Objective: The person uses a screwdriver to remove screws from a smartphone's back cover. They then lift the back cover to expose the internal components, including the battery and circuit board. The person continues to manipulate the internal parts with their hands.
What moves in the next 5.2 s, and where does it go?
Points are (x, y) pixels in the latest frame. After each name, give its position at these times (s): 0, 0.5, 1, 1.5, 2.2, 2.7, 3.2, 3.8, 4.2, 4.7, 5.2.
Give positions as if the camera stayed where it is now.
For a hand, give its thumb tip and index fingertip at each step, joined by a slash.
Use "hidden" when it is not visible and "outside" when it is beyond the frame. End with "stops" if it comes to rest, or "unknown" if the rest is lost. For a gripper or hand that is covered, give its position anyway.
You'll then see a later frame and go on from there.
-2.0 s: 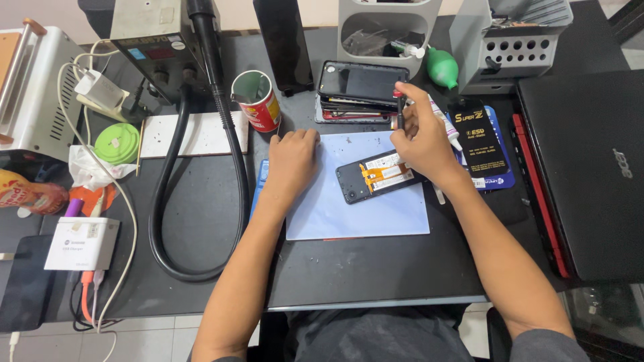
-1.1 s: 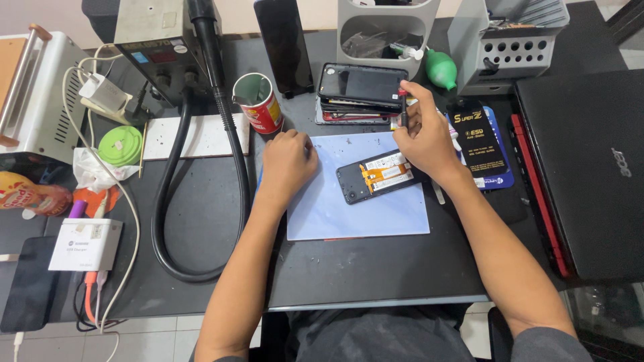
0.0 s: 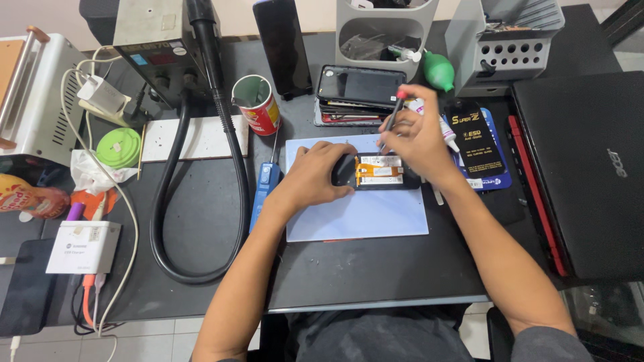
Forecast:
black smartphone with exposed battery: (375, 172) (373, 172) (373, 173) (375, 171) (377, 173) (365, 185) stops
red-capped precision screwdriver: (392, 119) (364, 144) (367, 141) (415, 107) (435, 117) (416, 131) (407, 136) (402, 145) (405, 141) stops
left hand: (348, 196)/(353, 154) (336, 197)/(345, 150) (337, 198)/(345, 157) (324, 184)/(343, 158) (370, 198)/(371, 157) (354, 213)/(355, 181) (379, 212)/(377, 178) stops
right hand: (385, 135)/(403, 90) (357, 161)/(372, 121) (359, 159)/(375, 118) (406, 119)/(430, 77) (423, 128)/(451, 90) (407, 139)/(433, 101) (399, 146)/(422, 110) (393, 156)/(410, 128) (395, 154)/(414, 123) (398, 152)/(413, 120) (397, 148)/(421, 122)

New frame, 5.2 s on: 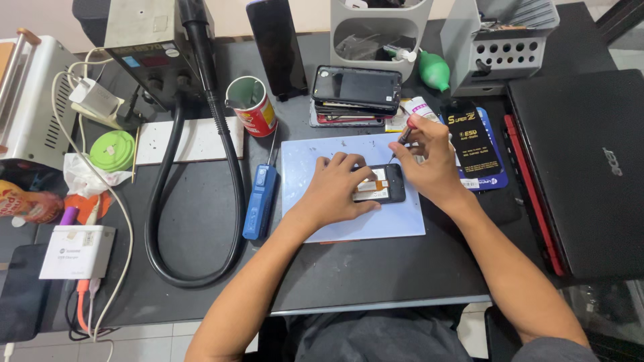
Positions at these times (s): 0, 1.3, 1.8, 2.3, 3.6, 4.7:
left hand: (375, 210)/(370, 182) (375, 212)/(370, 182) (376, 212)/(371, 181) (375, 211)/(371, 181) (384, 168)/(381, 162) (306, 149)/(306, 148)
right hand: (394, 148)/(417, 121) (390, 155)/(401, 124) (390, 153)/(403, 122) (388, 154)/(408, 122) (389, 153)/(407, 122) (390, 159)/(403, 120)

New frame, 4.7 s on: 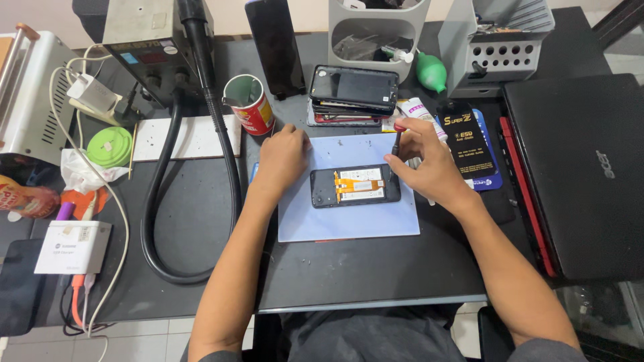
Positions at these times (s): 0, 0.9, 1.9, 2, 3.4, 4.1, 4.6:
left hand: (304, 148)/(304, 147) (302, 146)/(304, 141) (305, 149)/(304, 146) (306, 147)/(306, 143) (377, 208)/(372, 167) (379, 208)/(373, 166) (386, 188)/(388, 174)
right hand: (387, 159)/(399, 121) (387, 160)/(409, 140) (389, 155)/(405, 135) (390, 155)/(406, 135) (387, 168)/(398, 140) (392, 159)/(408, 131) (395, 160)/(408, 137)

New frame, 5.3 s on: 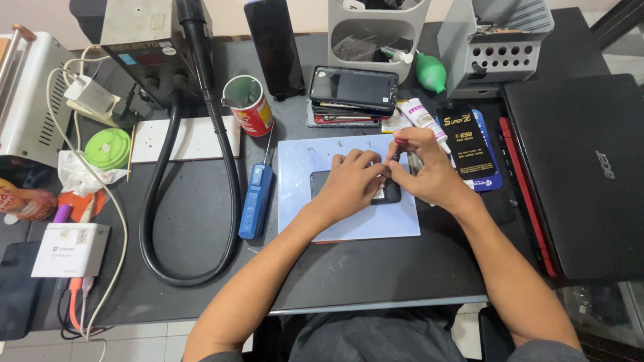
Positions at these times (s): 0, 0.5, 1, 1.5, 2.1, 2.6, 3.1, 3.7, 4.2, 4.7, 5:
red-capped precision screwdriver: (395, 154) (394, 153) (403, 145) (414, 136) (409, 139) (408, 141) (401, 143) (400, 145) (410, 137) stops
left hand: (379, 185)/(386, 175) (386, 187)/(386, 173) (386, 186)/(386, 180) (389, 182)/(387, 176) (391, 184)/(386, 177) (388, 176)/(387, 172) (382, 175)/(383, 170) (386, 182)/(383, 175) (390, 183)/(383, 177) (380, 170)/(373, 166) (312, 145)/(305, 145)
right hand: (388, 165)/(399, 134) (389, 165)/(396, 132) (394, 160)/(405, 122) (405, 145)/(425, 106) (399, 150)/(416, 112) (398, 151)/(414, 113) (392, 157)/(405, 115) (394, 159)/(404, 120) (401, 147)/(419, 109) stops

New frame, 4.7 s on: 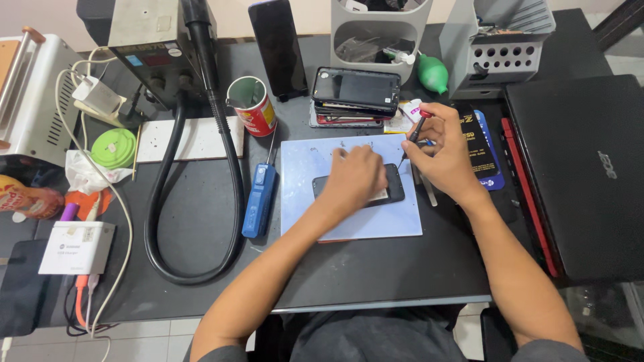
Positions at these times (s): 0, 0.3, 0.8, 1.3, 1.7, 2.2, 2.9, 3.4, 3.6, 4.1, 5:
black smartphone with exposed battery: (358, 188) (358, 188) (358, 188) (358, 188) (358, 188) (356, 187) (347, 182) (347, 183) (348, 183) (358, 181) (362, 185)
red-capped precision screwdriver: (414, 136) (419, 137) (418, 137) (420, 136) (418, 135) (412, 138) (425, 126) (412, 157) (421, 177) stops
left hand: (382, 171)/(375, 167) (315, 146)/(307, 146) (313, 150)/(306, 151) (313, 144)/(306, 143) (366, 167)/(361, 161) (377, 204)/(377, 160) (370, 198)/(370, 151) (370, 200)/(373, 152) (370, 201)/(373, 153) (377, 174)/(362, 137) (371, 176)/(369, 145)
right hand: (404, 146)/(422, 108) (402, 147)/(419, 109) (403, 147)/(420, 109) (404, 147)/(422, 108) (403, 147)/(421, 108) (399, 150)/(417, 111) (411, 138)/(427, 104) (404, 160)/(407, 144) (406, 158)/(412, 145) (425, 162)/(438, 157) (418, 148)/(424, 147)

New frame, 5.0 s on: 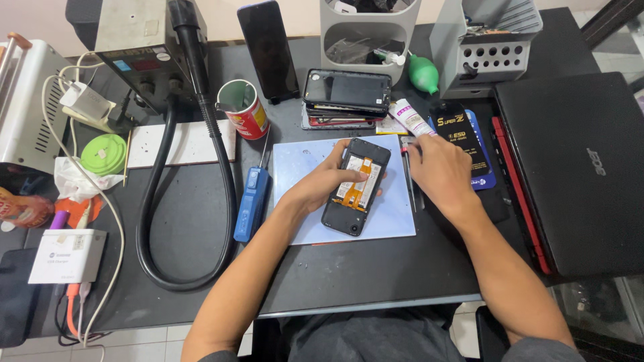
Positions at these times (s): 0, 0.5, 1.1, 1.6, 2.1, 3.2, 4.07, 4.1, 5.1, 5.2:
black smartphone with exposed battery: (356, 186) (361, 185) (364, 194) (365, 198) (374, 150) (354, 169) stops
flat metal pry tool: (421, 196) (421, 196) (433, 195) (401, 156) (423, 187) (411, 153) (395, 151) (395, 152) (384, 154) (384, 154)
left hand: (364, 177)/(363, 145) (368, 175)/(362, 142) (369, 189)/(369, 154) (372, 193)/(375, 167) (327, 123)/(353, 126) (349, 149)/(376, 155) (333, 134)/(379, 148) stops
right hand: (411, 148)/(418, 147) (417, 153)/(424, 146) (427, 144)/(433, 141) (397, 142)/(392, 134) (412, 132)/(414, 134) (407, 147)/(393, 131) (390, 153)/(393, 146) (389, 155)/(392, 149) (380, 158)/(384, 153) (379, 157)/(384, 152)

